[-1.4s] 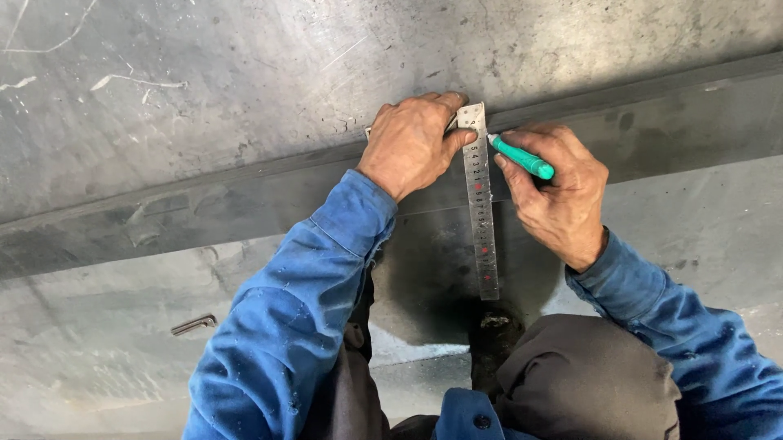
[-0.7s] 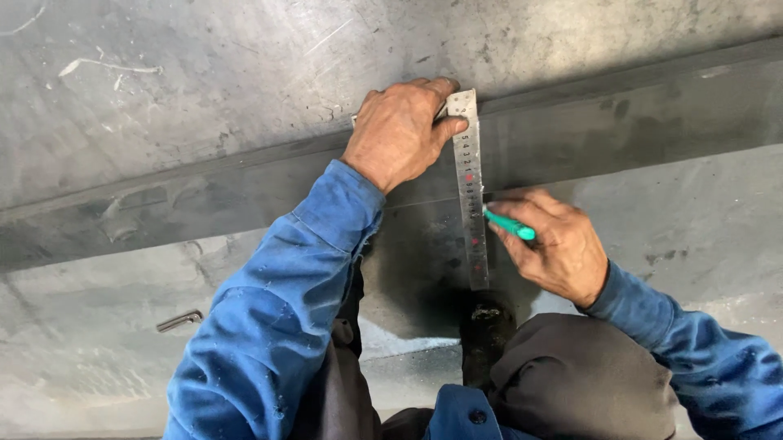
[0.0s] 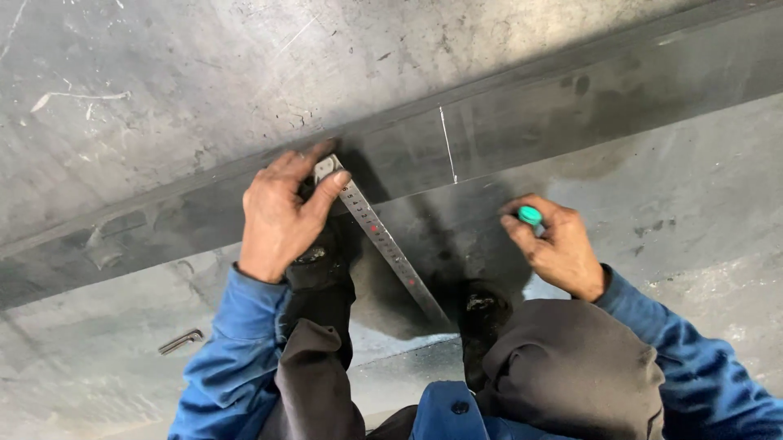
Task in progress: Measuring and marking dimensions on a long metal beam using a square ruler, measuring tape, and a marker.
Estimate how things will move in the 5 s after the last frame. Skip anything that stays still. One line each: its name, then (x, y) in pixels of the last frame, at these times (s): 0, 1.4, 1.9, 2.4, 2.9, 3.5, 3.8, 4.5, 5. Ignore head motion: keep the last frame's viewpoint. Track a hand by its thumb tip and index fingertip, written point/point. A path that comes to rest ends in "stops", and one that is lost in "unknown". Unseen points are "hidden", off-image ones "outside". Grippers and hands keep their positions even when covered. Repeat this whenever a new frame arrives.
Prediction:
steel square ruler: (377, 232) (381, 219) (383, 218) (394, 251) (405, 288) (400, 322) (403, 328) (398, 298) (397, 295)
green marker pen: (529, 216) (487, 203) (527, 202) (561, 183) (560, 227) (646, 300) (634, 296) (601, 295) (601, 287)
long dark gray beam: (410, 153) (410, 153) (410, 153) (409, 180) (423, 189) (409, 185) stops
left hand: (346, 182)/(334, 145) (364, 170)/(337, 134) (371, 171)/(344, 133) (382, 219)/(359, 172) (388, 272)/(375, 237) (381, 320)/(364, 300) (386, 328)/(365, 306) (369, 297)/(359, 274) (366, 293)/(359, 268)
right hand: (507, 223)/(504, 214) (479, 215)/(493, 216) (496, 200)/(496, 217) (524, 162)/(532, 205) (532, 217)/(528, 219) (609, 286)/(603, 280) (595, 286)/(589, 277) (569, 285)/(567, 281) (563, 284)/(565, 273)

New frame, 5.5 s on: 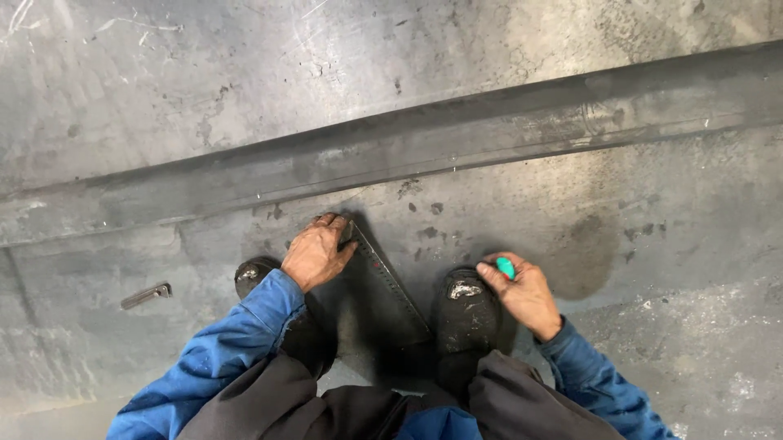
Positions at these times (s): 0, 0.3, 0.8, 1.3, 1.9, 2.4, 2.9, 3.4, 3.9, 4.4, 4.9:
green marker pen: (504, 268) (543, 254) (540, 270) (589, 236) (598, 167) (585, 162) (594, 119) (602, 31) (597, 7) (587, 12) (576, 24)
long dark gray beam: (410, 142) (410, 142) (410, 142) (410, 142) (421, 138) (428, 135) (427, 122) (417, 110) (420, 102) (417, 103) (412, 106)
left hand: (353, 246)/(346, 225) (357, 243)/(349, 218) (347, 209)/(313, 165) (321, 205)/(284, 136) (335, 206)/(283, 133) (364, 207)/(321, 140) (363, 160)/(327, 99) (341, 87)/(323, 71) (343, 64)/(306, 76) (339, 52)/(307, 70) (329, 50)/(302, 69)
right hand: (480, 269)/(484, 265) (514, 251)/(518, 248) (515, 265)/(520, 267) (557, 218)/(559, 214) (557, 174)/(588, 129) (553, 166)/(585, 123) (558, 123)/(592, 69) (565, 51)/(595, 20) (555, 24)/(592, 14) (549, 19)/(586, 7) (540, 31)/(580, 25)

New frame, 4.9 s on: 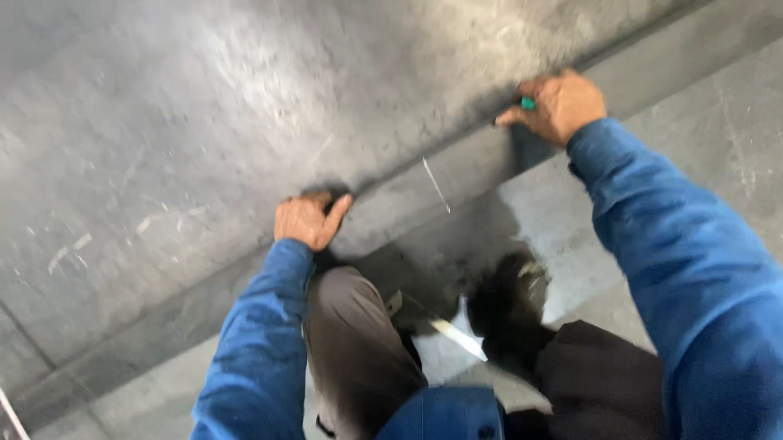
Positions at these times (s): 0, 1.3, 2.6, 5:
steel square ruler: (434, 321) (434, 321) (434, 321) (250, 245)
green marker pen: (527, 104) (522, 101) (525, 99) (456, 256)
long dark gray beam: (416, 196) (411, 188) (423, 183) (389, 187)
left hand: (346, 196)/(324, 207) (475, 223)/(442, 173) (495, 224)/(448, 178) (195, 301)/(176, 300)
right hand: (502, 118)/(529, 100) (496, 112)/(522, 83) (491, 111)/(523, 80) (444, 258)/(449, 224)

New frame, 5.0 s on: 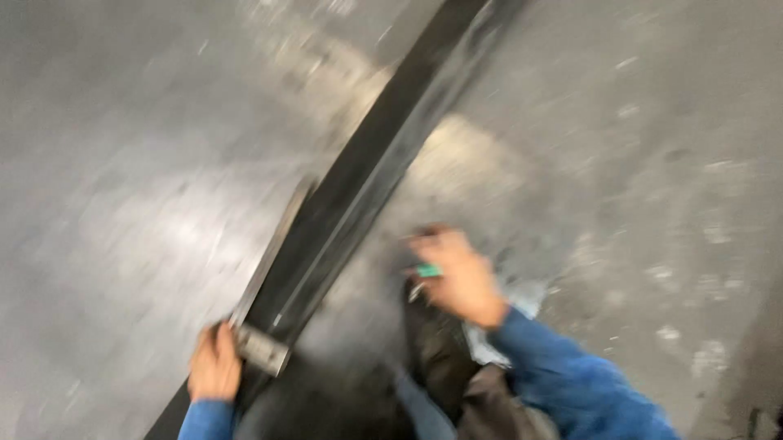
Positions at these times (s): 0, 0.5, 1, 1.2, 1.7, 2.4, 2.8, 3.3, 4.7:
steel square ruler: (266, 275) (254, 322) (241, 377) (260, 224) (358, 180) (279, 170) (349, 190) (350, 169) (339, 167)
green marker pen: (426, 273) (330, 342) (337, 351) (438, 221) (518, 181) (628, 201) (498, 336) (447, 277) (472, 330)
long dark gray beam: (343, 214) (332, 245) (322, 263) (370, 219) (391, 207) (335, 242) stops
right hand: (417, 274)/(411, 240) (323, 346)/(302, 320) (343, 345)/(314, 323) (422, 216)/(418, 182) (499, 172)/(505, 137) (601, 179)/(621, 160) (534, 334)/(515, 335) (429, 268)/(425, 262) (459, 338)/(455, 337)

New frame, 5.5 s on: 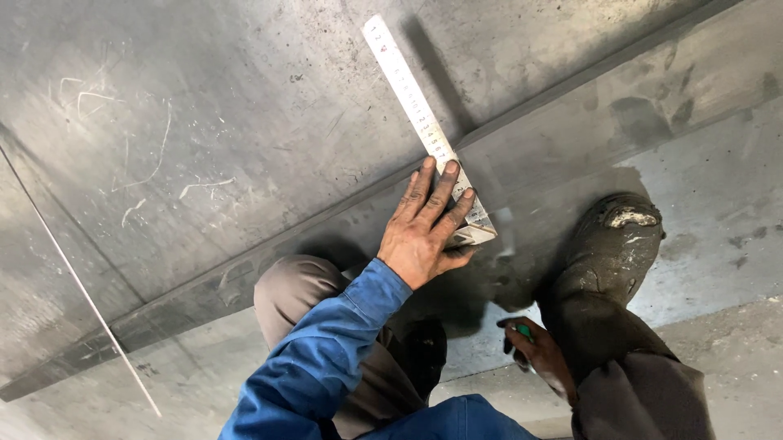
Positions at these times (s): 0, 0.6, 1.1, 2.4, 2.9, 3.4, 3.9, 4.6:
steel square ruler: (427, 127) (428, 128) (434, 138) (440, 137) (443, 141) (445, 148) (437, 172) (408, 170)
green marker pen: (524, 332) (775, 320) (571, 242) (482, 165) (483, 170) (511, 234) (547, 247) (506, 230)
left hand: (469, 250)/(475, 192) (470, 256)/(474, 193) (467, 255)/(466, 197) (466, 252)/(467, 198) (467, 253)/(469, 199) (473, 245)/(468, 196) (460, 264)/(446, 233) (445, 253)/(427, 244)
right hand: (520, 330)/(507, 324) (746, 310)/(733, 298) (550, 256)/(550, 223) (472, 171)/(471, 154) (478, 175)/(476, 163) (500, 238)/(503, 224) (518, 256)/(514, 245) (483, 218)/(484, 217)

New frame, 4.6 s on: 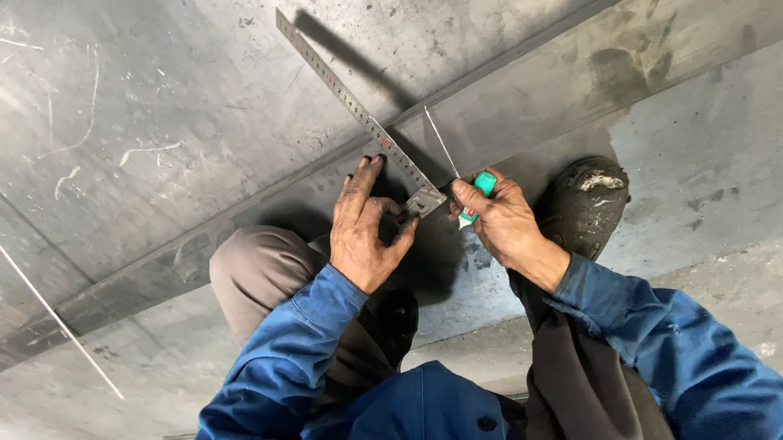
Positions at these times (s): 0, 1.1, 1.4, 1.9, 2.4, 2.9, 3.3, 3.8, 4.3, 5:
steel square ruler: (376, 131) (371, 128) (372, 126) (372, 134) (568, 166) (772, 143) outside outside outside (706, 80)
green marker pen: (478, 196) (471, 196) (470, 201) (477, 217) (557, 233) (655, 261) (708, 151) outside outside (720, 137)
long dark gray beam: (422, 149) (422, 149) (422, 149) (422, 149) (399, 152) (399, 142) (399, 153) (409, 150) (419, 173) (426, 190)
left hand: (416, 220)/(397, 211) (413, 213)/(396, 207) (415, 213)/(397, 207) (444, 227)/(406, 195) (392, 219)/(329, 160) (373, 209)/(319, 144) (375, 216)/(319, 152) (376, 211)/(315, 152) (396, 230)/(339, 194) (380, 236)/(382, 219)
right hand: (455, 183)/(456, 183) (457, 185)/(463, 181) (457, 186)/(459, 184) (449, 214)/(448, 205) (497, 258)/(504, 221) (604, 253)/(631, 215) (625, 156)/(653, 106) (708, 10)/outside (756, 51)/(756, 20) (651, 125)/(653, 107)

